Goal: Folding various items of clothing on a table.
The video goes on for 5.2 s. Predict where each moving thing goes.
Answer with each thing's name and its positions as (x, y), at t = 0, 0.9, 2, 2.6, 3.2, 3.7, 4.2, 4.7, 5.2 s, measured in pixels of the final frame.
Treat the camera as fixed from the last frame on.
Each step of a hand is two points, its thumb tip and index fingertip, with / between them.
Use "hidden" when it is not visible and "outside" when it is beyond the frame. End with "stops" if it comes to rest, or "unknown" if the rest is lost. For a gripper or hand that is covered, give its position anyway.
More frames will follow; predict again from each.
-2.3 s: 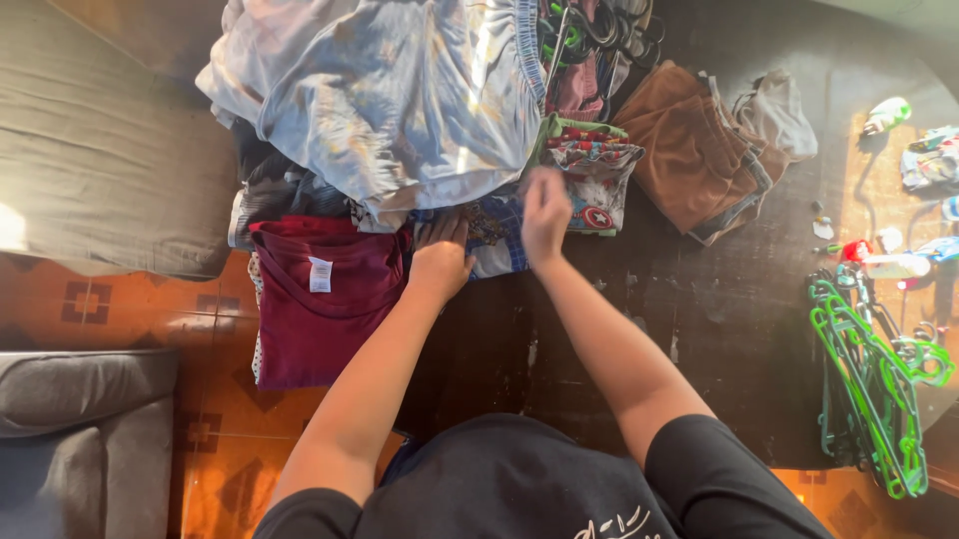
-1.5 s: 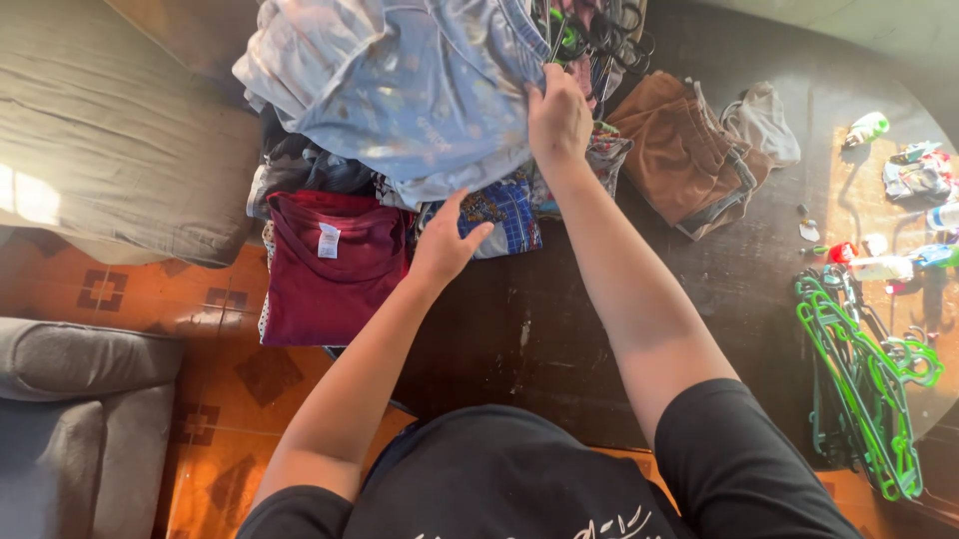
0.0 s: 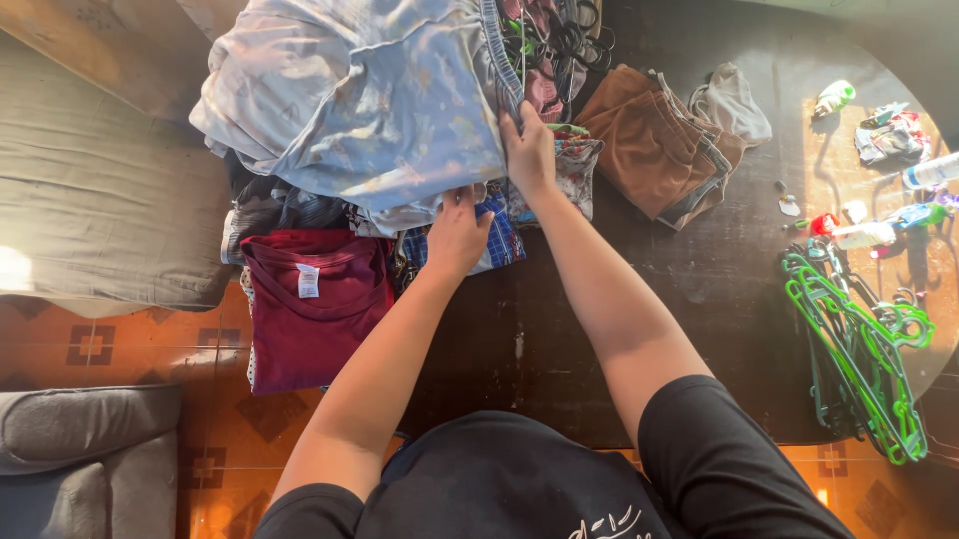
blue patterned pajama pants: (393, 105) (467, 128) (631, 382) (616, 384) (603, 372) (624, 379) (611, 367) (635, 380) (626, 398)
thin metal wire hanger: (523, 52) hidden (737, 373) (738, 421) (784, 377) outside (890, 400) hidden hidden
left hand: (493, 216)/(468, 181) (435, 216)/(405, 186) (569, 366)/(536, 371) (602, 358)/(600, 357) (620, 378)/(600, 352) (719, 389)/(704, 382) (661, 355)/(642, 341) (685, 369)/(669, 372) (604, 399)/(603, 388)
right hand: (505, 113)/(512, 115) (584, 180)/(594, 165) (761, 363)/(730, 372) (711, 402)/(713, 409) (822, 407)/(799, 425) (894, 399)/(882, 426) (907, 352)/(891, 369) (788, 376)/(794, 338) (697, 435)/(681, 401)

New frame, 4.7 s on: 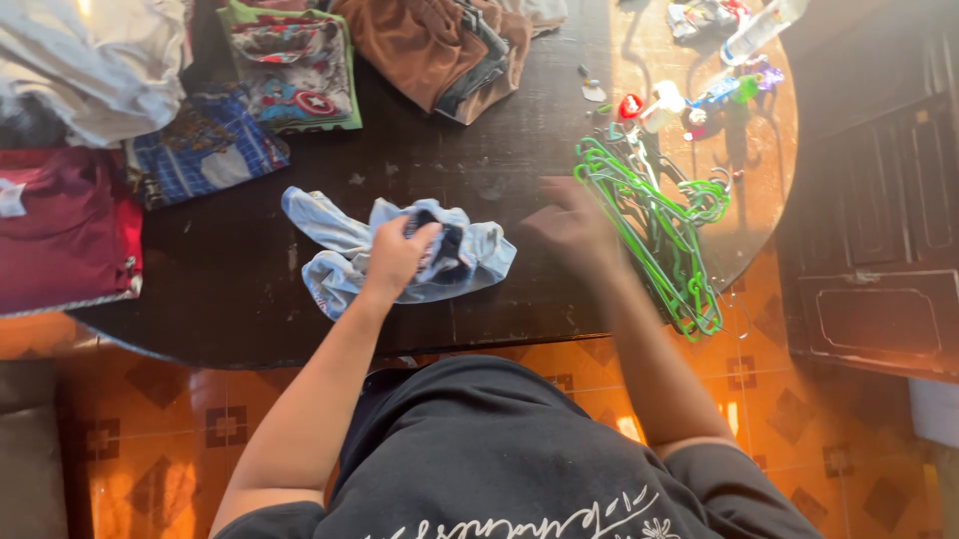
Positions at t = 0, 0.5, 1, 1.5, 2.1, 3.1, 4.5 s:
blue patterned pajama pants: (420, 255) (395, 271) (353, 267) (313, 273) (291, 273) (303, 277) (270, 259)
left hand: (431, 224)/(426, 234) (358, 265)/(354, 253) (332, 266)/(325, 259) (294, 255)/(280, 252) (275, 246)/(269, 234) (276, 242)/(268, 234) (258, 267)/(282, 251)
right hand: (535, 220)/(546, 184) (398, 270)/(396, 244) (392, 230)/(372, 239) (330, 235)/(322, 238) (289, 272)/(276, 273) (304, 275)/(301, 271) (327, 243)/(314, 243)

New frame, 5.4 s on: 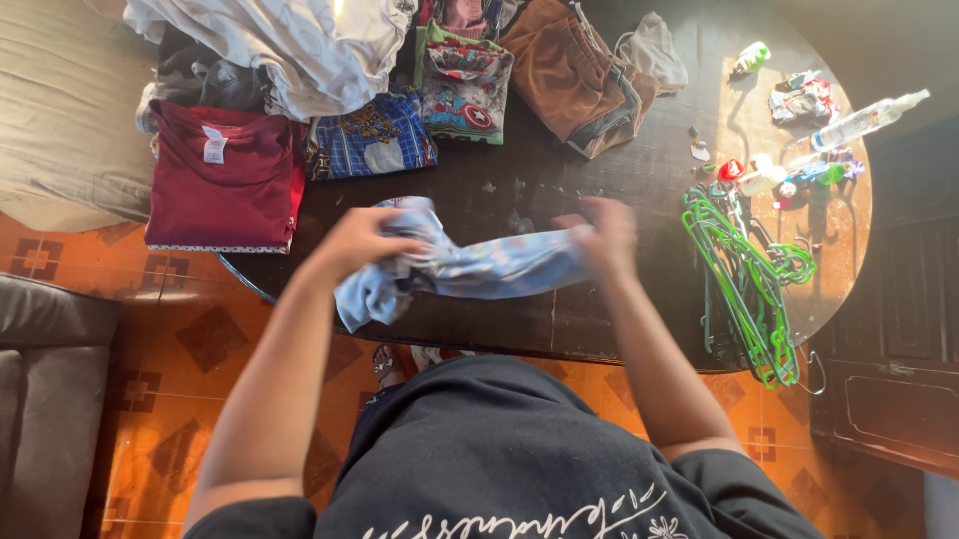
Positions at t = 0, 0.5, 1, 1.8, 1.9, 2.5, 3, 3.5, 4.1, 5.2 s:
blue patterned pajama pants: (450, 266) (499, 247) (469, 226) (499, 239) (509, 232) (503, 240) (501, 240) (484, 198) (486, 223) (464, 262)
left hand: (420, 252)/(420, 233) (403, 217)/(392, 207) (538, 266)/(536, 248) (494, 271)/(493, 245) (505, 272)/(514, 250) (537, 315)/(529, 317) (539, 278)/(531, 292) (294, 133)/(337, 150) (418, 168)/(419, 164) (461, 211)/(435, 210)
right hand: (576, 230)/(587, 203) (576, 200)/(558, 207) (498, 245)/(487, 232) (509, 253)/(494, 241) (513, 259)/(497, 247) (514, 289)/(494, 277) (481, 203)/(446, 195) (672, 183)/(684, 158) (592, 232)/(610, 210) (503, 259)/(499, 269)

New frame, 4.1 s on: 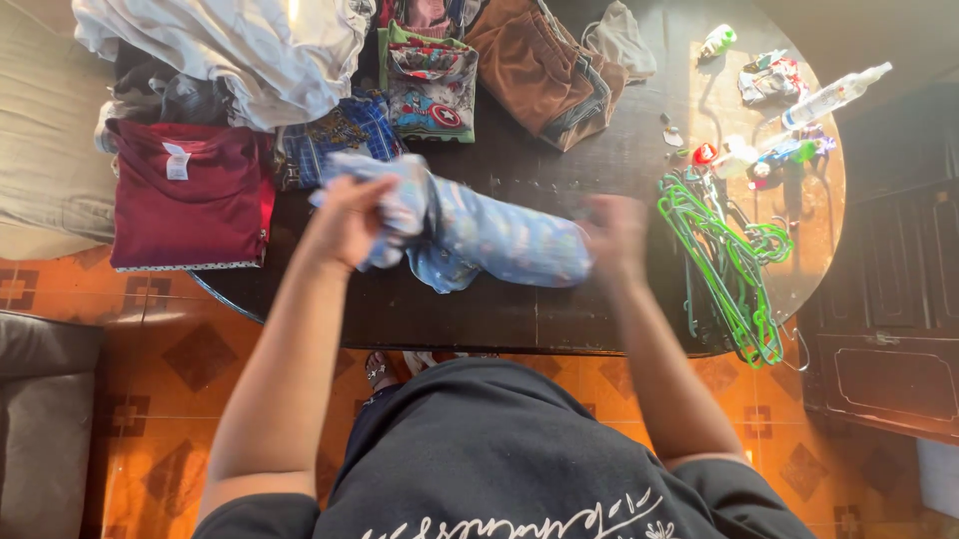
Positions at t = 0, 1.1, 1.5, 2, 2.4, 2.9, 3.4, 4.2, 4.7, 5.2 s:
blue patterned pajama pants: (465, 228) (442, 272) (479, 217) (559, 208) (454, 212) (474, 252) (467, 269) (454, 263) (432, 264) (431, 266)
left hand: (388, 179)/(390, 174) (431, 222)/(405, 223) (416, 180)/(385, 163) (463, 260)/(452, 239) (418, 135)/(425, 141) (463, 227)/(481, 219) (503, 241)/(505, 215) (287, 220)/(264, 213) (440, 284)/(439, 277) (503, 265)/(498, 256)
right hand: (574, 226)/(590, 203) (483, 263)/(480, 274) (573, 202)/(570, 206) (692, 176)/(694, 177) (502, 260)/(498, 220) (492, 227)/(488, 214) (490, 297)/(462, 250) (610, 276)/(605, 263) (588, 275)/(596, 293) (557, 289)/(549, 280)

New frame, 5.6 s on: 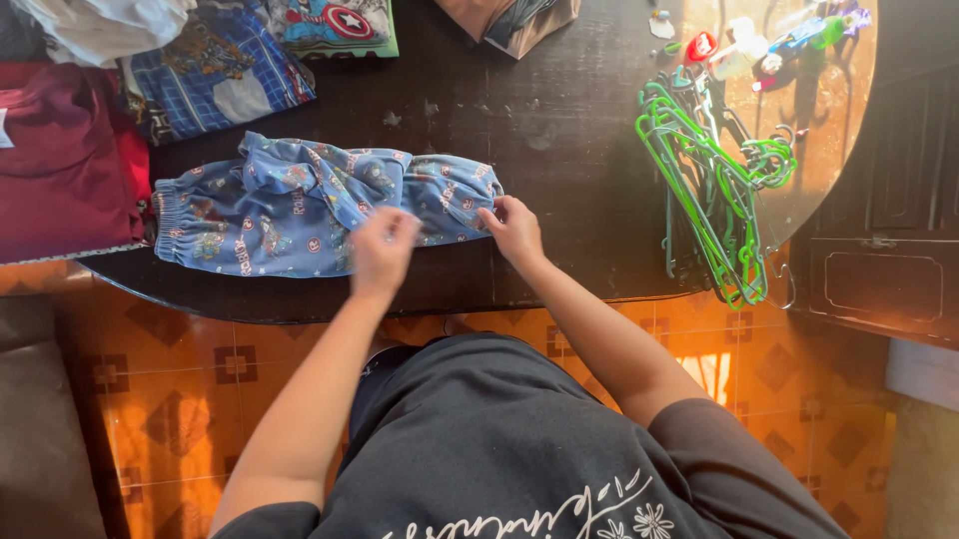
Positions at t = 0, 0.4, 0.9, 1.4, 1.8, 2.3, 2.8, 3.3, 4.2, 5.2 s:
blue patterned pajama pants: (330, 210) (317, 212) (318, 214) (349, 207) (352, 207) (332, 203) (329, 199) (329, 193) (346, 193) (362, 222)
left hand: (414, 220)/(410, 224) (447, 210)/(442, 210) (417, 242)/(402, 231) (421, 248)/(408, 228) (383, 191)/(343, 173) (170, 165)/(146, 166) (282, 243)/(284, 235) (280, 248)/(285, 243) (281, 250)/(282, 248) (309, 182)/(309, 187)
right hand: (482, 212)/(491, 207) (463, 223)/(455, 216) (462, 192)/(450, 194) (553, 216)/(549, 221) (570, 204)/(549, 220) (574, 199)/(567, 207) (546, 211)/(547, 206) (536, 165)/(532, 171) (598, 141)/(604, 129) (573, 176)/(590, 182)

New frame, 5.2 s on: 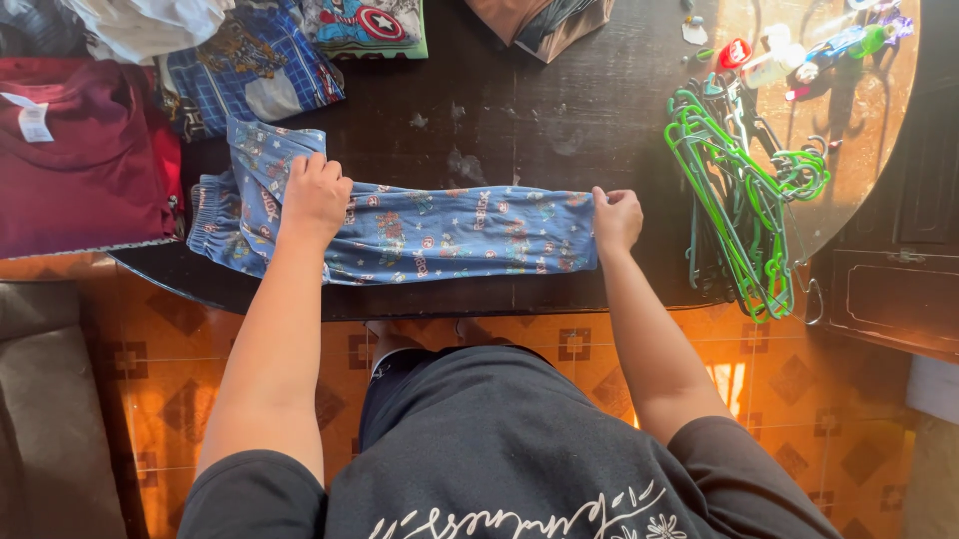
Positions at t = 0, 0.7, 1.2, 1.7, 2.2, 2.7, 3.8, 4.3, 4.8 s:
blue patterned pajama pants: (390, 232) (399, 215) (399, 214) (399, 214) (394, 225) (392, 215) (424, 228) (433, 231) (424, 233)
left hand: (337, 188)/(337, 194) (344, 168)/(339, 164) (457, 257)/(451, 203) (302, 179)/(274, 163) (334, 182)/(338, 198) (334, 235)/(318, 221) (426, 210)/(430, 180) (408, 194)/(407, 179) (385, 210)/(375, 194)
right hand: (598, 189)/(615, 196) (625, 188)/(628, 182) (468, 251)/(474, 202) (514, 229)/(536, 185) (487, 241)/(500, 197) (429, 221)/(432, 195) (565, 171)/(574, 166) (653, 205)/(648, 205) (614, 195)/(610, 195)

